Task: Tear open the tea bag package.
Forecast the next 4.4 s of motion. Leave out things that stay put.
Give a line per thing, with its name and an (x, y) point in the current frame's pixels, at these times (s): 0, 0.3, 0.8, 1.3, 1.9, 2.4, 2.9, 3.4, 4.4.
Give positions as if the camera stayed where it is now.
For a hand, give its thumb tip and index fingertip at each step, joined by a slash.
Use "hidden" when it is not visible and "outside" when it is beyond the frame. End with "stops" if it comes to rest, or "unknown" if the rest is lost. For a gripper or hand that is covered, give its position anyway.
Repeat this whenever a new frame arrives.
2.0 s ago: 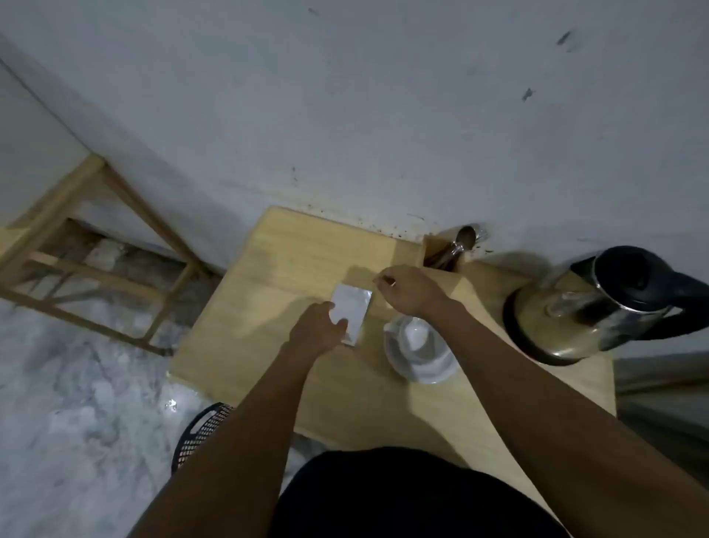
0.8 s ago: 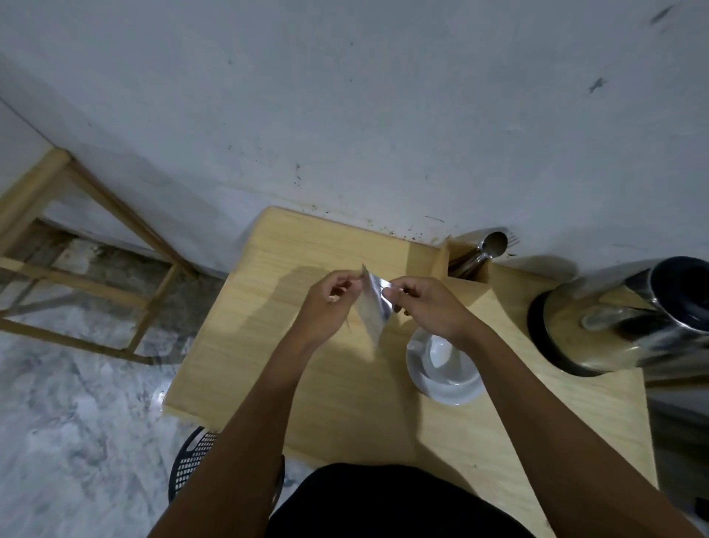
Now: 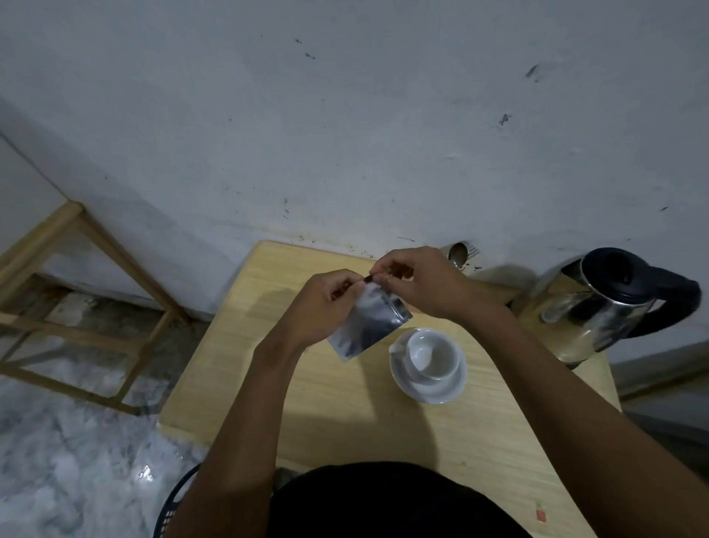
silver foil tea sachet: (369, 318) (371, 323) (377, 323) (370, 321) (365, 326) (368, 321) (365, 315) (368, 311) (360, 307)
left hand: (362, 282)/(369, 294) (366, 280)/(375, 290) (372, 280)/(380, 295) (358, 267)/(368, 283) (370, 273)/(374, 293) (361, 263)/(373, 281) (364, 270)/(376, 285) (362, 266)/(379, 272) (360, 264)/(372, 267)
right hand: (374, 277)/(371, 277) (375, 282)/(376, 281) (380, 280)/(379, 279) (372, 268)/(368, 269) (377, 281)/(383, 283) (382, 275)/(386, 276) (376, 278)/(376, 274) (379, 269)/(378, 272) (370, 267)/(369, 264)

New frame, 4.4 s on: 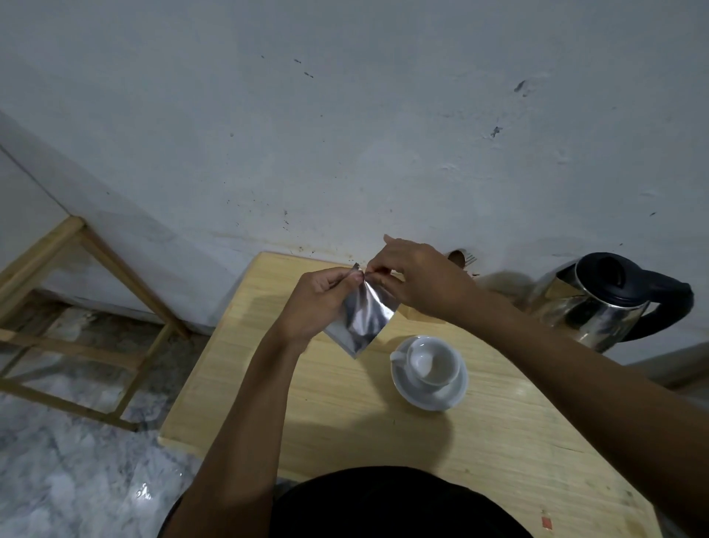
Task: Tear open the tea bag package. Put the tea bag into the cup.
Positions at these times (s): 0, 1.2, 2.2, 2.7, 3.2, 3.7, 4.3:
silver foil tea sachet: (361, 314) (356, 319) (315, 319) (308, 341) (378, 347) (431, 376) (441, 355)
left hand: (360, 272)/(372, 275) (356, 289)/(370, 293) (312, 292)/(322, 295) (305, 311)/(311, 310) (376, 316)/(381, 322) (427, 347)/(423, 357) (423, 340)/(426, 335)
right hand: (369, 275)/(369, 272) (371, 279)/(370, 279) (354, 328)/(359, 328) (359, 345)/(351, 349) (392, 359)/(390, 377) (449, 411)/(452, 375) (463, 363)/(461, 353)

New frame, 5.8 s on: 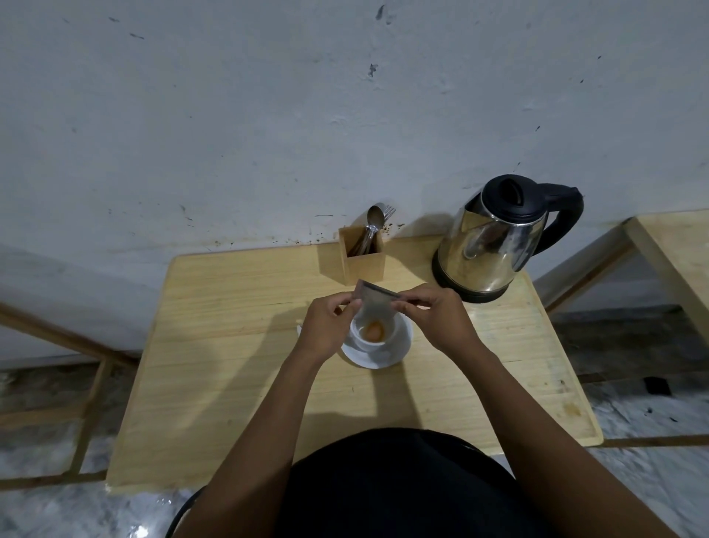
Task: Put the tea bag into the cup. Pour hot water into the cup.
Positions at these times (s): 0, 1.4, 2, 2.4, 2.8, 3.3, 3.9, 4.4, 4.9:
silver foil tea sachet: (374, 304) (376, 297) (372, 298) (379, 300) (373, 297) (345, 310) (314, 335) (316, 338) (309, 336)
left hand: (358, 301)/(364, 297) (367, 297)/(371, 304) (370, 294)/(364, 310) (371, 298)/(370, 306) (335, 279)/(350, 304) (335, 309)/(337, 320) (300, 339)/(303, 345) (307, 342)/(304, 339) (353, 320)/(353, 330)
right hand: (394, 306)/(393, 298) (393, 299)/(391, 294) (392, 296)/(390, 292) (396, 294)/(395, 291) (401, 306)/(396, 300) (371, 315)/(363, 308) (363, 334)/(374, 301) (377, 325)/(386, 296) (470, 278)/(473, 288)

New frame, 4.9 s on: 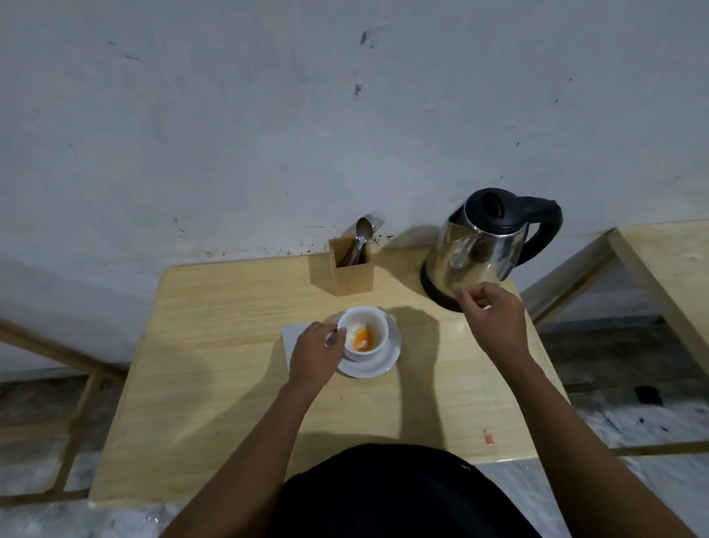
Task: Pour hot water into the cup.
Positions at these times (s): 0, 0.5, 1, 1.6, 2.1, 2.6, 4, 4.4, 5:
steel electric kettle with black handle: (477, 249) (477, 251) (479, 250) (479, 250) (483, 239) (469, 263) (459, 290) (467, 287) (474, 290)
left hand: (343, 328)/(343, 338) (342, 331)/(342, 341) (340, 332)/(343, 347) (341, 331)/(345, 346) (345, 332)/(353, 342) (343, 334)/(342, 326) stops
right hand: (456, 287)/(459, 296) (527, 210)/(537, 200) (522, 188)/(526, 214) (521, 194)/(548, 226) (531, 182)/(563, 214) (465, 198)/(531, 196) (399, 270)/(437, 235) (406, 267)/(443, 234) (411, 269)/(447, 236)

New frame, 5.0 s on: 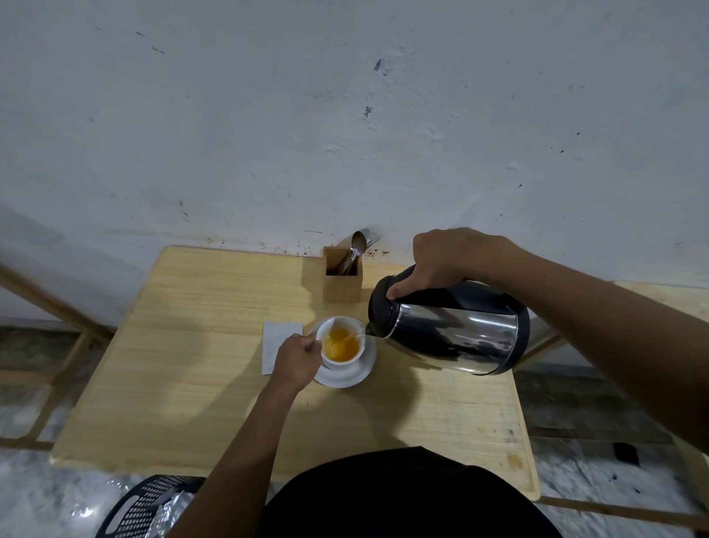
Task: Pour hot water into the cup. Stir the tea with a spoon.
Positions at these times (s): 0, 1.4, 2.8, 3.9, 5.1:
steel electric kettle with black handle: (448, 323) (445, 325) (463, 305) (463, 279) (472, 281)
left hand: (317, 339)/(317, 332) (317, 339)/(317, 335) (312, 343)/(319, 352) (312, 344)/(320, 358) (320, 338)/(330, 343)
right hand: (386, 293)/(428, 267) (388, 292)/(436, 270) (492, 242)/(538, 272) (523, 236)/(540, 271) (395, 261)/(397, 268)

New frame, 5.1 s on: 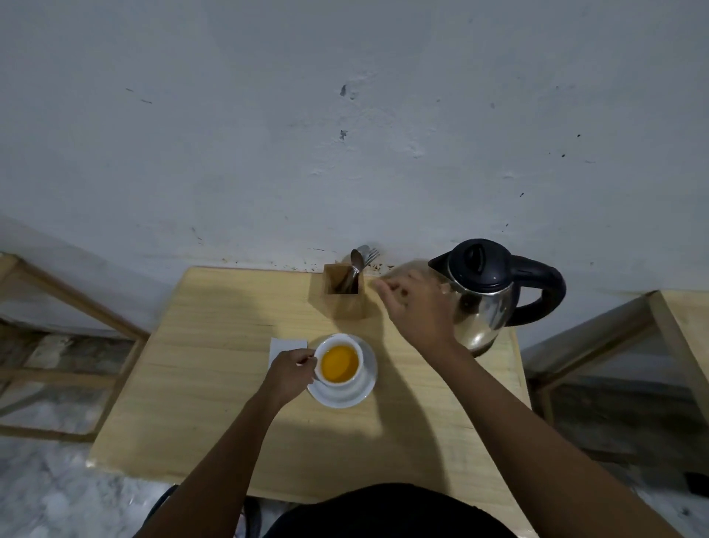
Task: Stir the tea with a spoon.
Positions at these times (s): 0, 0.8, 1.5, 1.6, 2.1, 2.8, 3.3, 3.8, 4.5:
metal spoon: (353, 272) (349, 272) (377, 339) (390, 364) (381, 392) (353, 371) (345, 366) (340, 366) (344, 352)
left hand: (314, 358)/(324, 363) (312, 357)/(316, 356) (312, 357)/(316, 357) (313, 358)/(317, 357) (311, 357)/(318, 352) stops
right hand: (378, 283)/(383, 289) (354, 260)/(358, 266) (395, 303)/(399, 305) (390, 332)/(394, 333) (369, 376)/(362, 370) (350, 368)/(355, 370) (343, 353)/(353, 353) (337, 356)/(347, 351) (346, 345)/(353, 346)

